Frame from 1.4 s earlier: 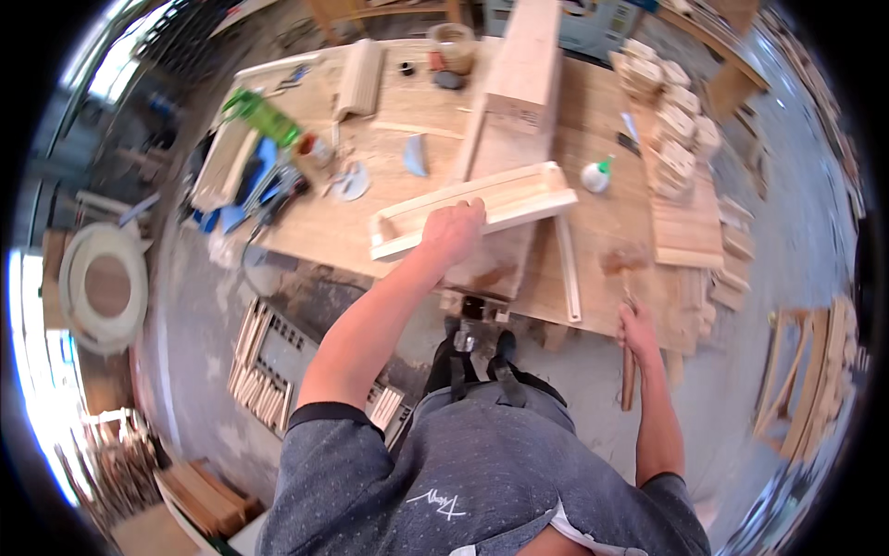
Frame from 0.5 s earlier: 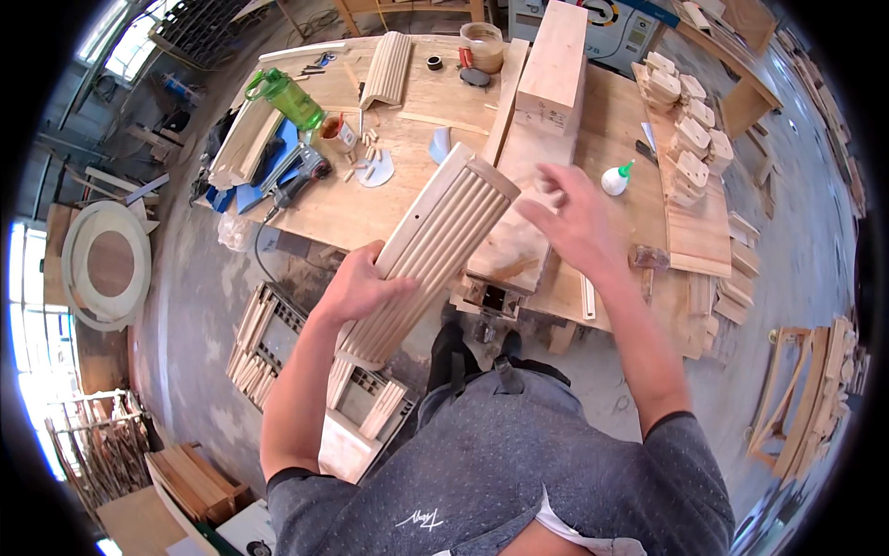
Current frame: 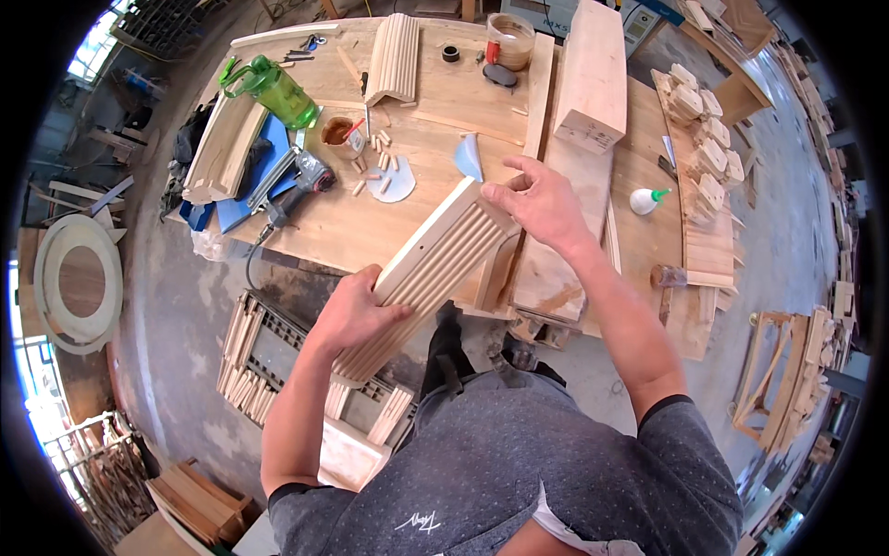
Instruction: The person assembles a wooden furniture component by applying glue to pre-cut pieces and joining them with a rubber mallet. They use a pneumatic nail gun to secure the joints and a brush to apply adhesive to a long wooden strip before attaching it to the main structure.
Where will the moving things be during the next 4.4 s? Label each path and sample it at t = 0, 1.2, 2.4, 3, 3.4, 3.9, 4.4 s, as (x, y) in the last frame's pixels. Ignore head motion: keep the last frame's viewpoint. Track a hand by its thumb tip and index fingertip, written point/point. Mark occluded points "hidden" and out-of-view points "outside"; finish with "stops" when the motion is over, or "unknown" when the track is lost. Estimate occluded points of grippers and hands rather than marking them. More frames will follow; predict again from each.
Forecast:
fluted wooden corner post with end caps: (424, 275) (220, 270) (220, 144) (221, 143) (215, 148) stops
left hand: (404, 312)/(385, 287) (229, 278)/(224, 276) (221, 134)/(212, 119) (227, 151)/(211, 139) (374, 290)/(359, 278) (459, 297)/(451, 280) (554, 262)/(533, 217)
right hand: (493, 188)/(510, 167) (437, 293)/(422, 247) (423, 268)/(418, 256) (516, 251)/(520, 267) (565, 299)/(569, 303) (587, 287)/(581, 286) (689, 199)/(705, 176)

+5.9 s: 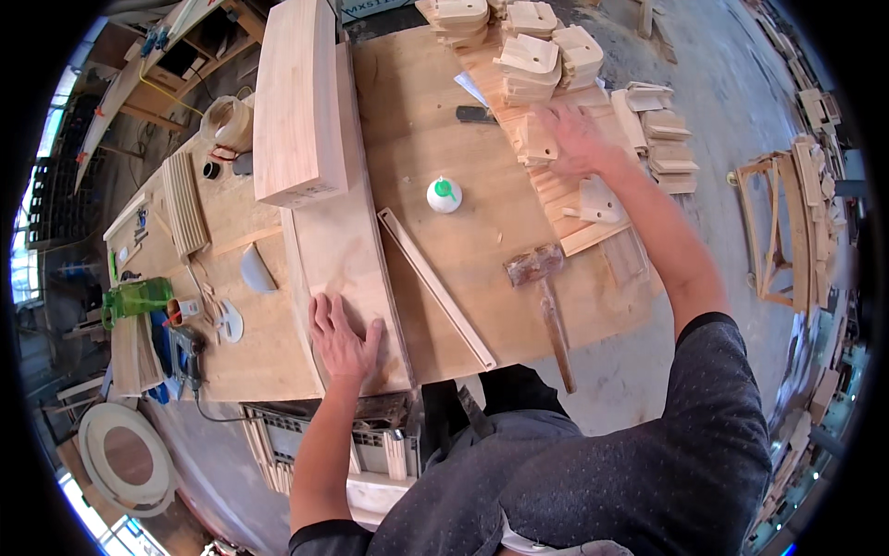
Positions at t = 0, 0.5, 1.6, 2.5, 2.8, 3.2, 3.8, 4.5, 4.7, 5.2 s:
white glue bottle with green nozzle: (443, 195) (443, 195) (436, 177) (497, 254) (495, 254) (492, 255) (490, 255) (519, 250) (532, 246) (529, 241)
rounded wooden corner block with holes: (539, 139) (473, 232) (456, 228) stops
right hand: (554, 159)/(541, 106) (487, 245)/(485, 194) (430, 194)/(450, 166) (501, 261)/(506, 244) (497, 255)/(505, 246) (496, 251)/(506, 251) (492, 249)/(503, 252) (521, 243)/(522, 239) (535, 239)/(536, 235) (527, 234)/(533, 235)

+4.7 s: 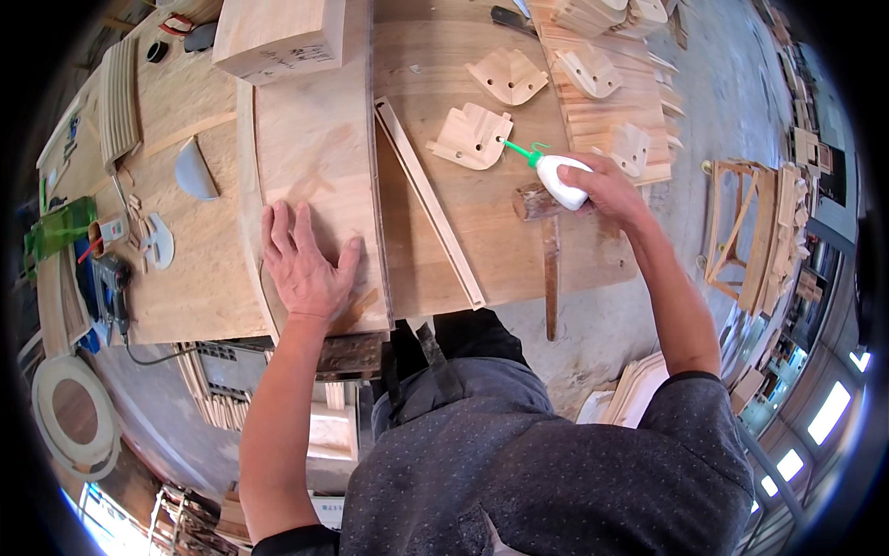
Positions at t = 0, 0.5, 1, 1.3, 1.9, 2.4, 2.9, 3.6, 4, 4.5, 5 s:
white glue bottle with green nozzle: (558, 178) (555, 172) (552, 171) (559, 153) (546, 126) (544, 119) (562, 127) (578, 126) (569, 121) (573, 119) (470, 133)
right hand: (559, 171)/(550, 166) (550, 163)/(547, 165) (549, 167)/(546, 165) (557, 145)/(546, 143) (541, 114)/(536, 116) (537, 102)/(537, 111) (561, 109)/(550, 114) (579, 111)/(570, 116) (566, 114)/(566, 105) (577, 117)/(567, 103) (460, 157)/(469, 108)

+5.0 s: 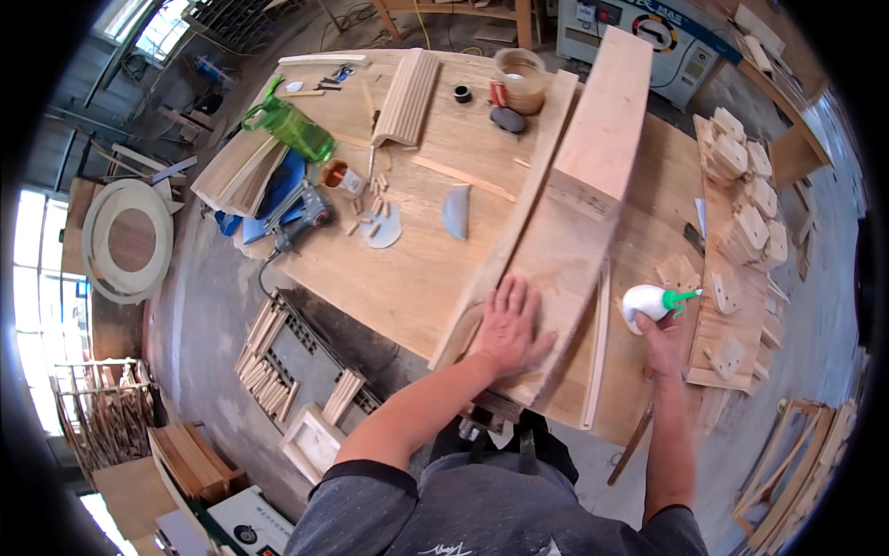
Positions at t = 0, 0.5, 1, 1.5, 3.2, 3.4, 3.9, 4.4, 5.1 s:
white glue bottle with green nozzle: (649, 304) (550, 305) (563, 323) (620, 352) (619, 507) (621, 497) (625, 532) outside outside
fluted wooden corner post with drilled ends: (406, 97) (406, 97) (414, 82) (413, 138) (577, 333) stops
left hand: (552, 336)/(530, 287) (443, 142)/(406, 115) (428, 106)/(410, 93) (409, 174)/(408, 135) (572, 379)/(553, 284) (570, 377)/(554, 285) (572, 377)/(554, 284) (579, 370)/(559, 287) (575, 373)/(551, 287)
right hand: (637, 317)/(654, 289) (550, 337)/(575, 309) (544, 348)/(578, 327) (597, 368)/(629, 333) (700, 388)/(704, 354) (699, 390)/(706, 359) (693, 459)/(691, 384) (674, 474)/(681, 417) (658, 483)/(685, 429)

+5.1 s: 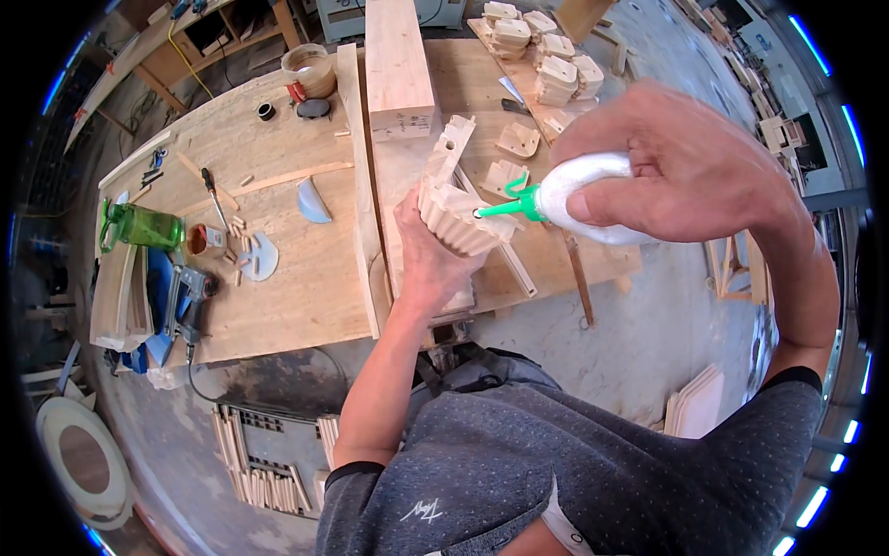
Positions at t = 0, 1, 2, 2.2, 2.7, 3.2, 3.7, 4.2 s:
wooden-handled mallet: (575, 264) (575, 264) (554, 220) (547, 233) (583, 243) (653, 180) (653, 158) (484, 124)
white glue bottle with green nozzle: (586, 197) (531, 227) stops
fluted wooden corner post with drilled ends: (456, 206) (447, 208) stops
left hand: (485, 245)/(419, 189) (333, 253)/(293, 250) (250, 246)/(243, 248) (243, 233)/(238, 232) (279, 205)/(274, 204) (416, 136)/(418, 129) (420, 149)/(422, 145) (443, 182)/(386, 133)
right hand: (595, 209)/(582, 176) (523, 235)/(531, 214) (569, 260)/(576, 250) (576, 257)/(578, 258) (599, 279)/(600, 286) (612, 224)/(610, 226) (618, 208)/(617, 178) (566, 167)/(546, 94)

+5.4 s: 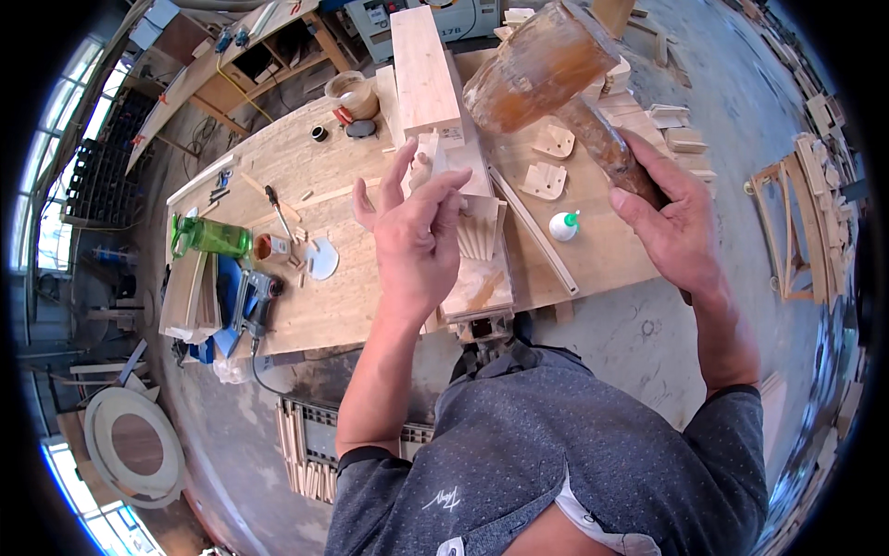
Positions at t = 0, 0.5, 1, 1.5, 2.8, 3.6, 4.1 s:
wooden-handled mallet: (586, 122) (533, 172) (532, 152) (632, 159) (613, 239) stops
fluted wooden corner post with drilled ends: (472, 225) (461, 219) (460, 203) (442, 203) (442, 231) (458, 195) (465, 201)
rounded wooden corner block with holes: (543, 181) (543, 181) (543, 181) (543, 181) (546, 69) (461, 91) (463, 91)
small wooden dowel: (421, 160) (425, 152) (428, 146) hidden (408, 204) (442, 111) (443, 101)
small wooden dowel: (460, 203) (465, 203) (469, 204) (445, 226) (456, 247) (512, 124) (513, 112)
left hand: (454, 198)/(468, 174) (524, 231)/(394, 189) (508, 215)/(414, 178) (490, 228)/(397, 194) (474, 282)/(366, 201) (493, 193)/(419, 124) (493, 186)/(434, 123)
right hand: (616, 195)/(613, 132) (605, 233)/(575, 160) (599, 208)/(573, 140) (640, 211)/(641, 184) (555, 80)/(540, 47) (510, 81)/(477, 80) (518, 93)/(478, 77)

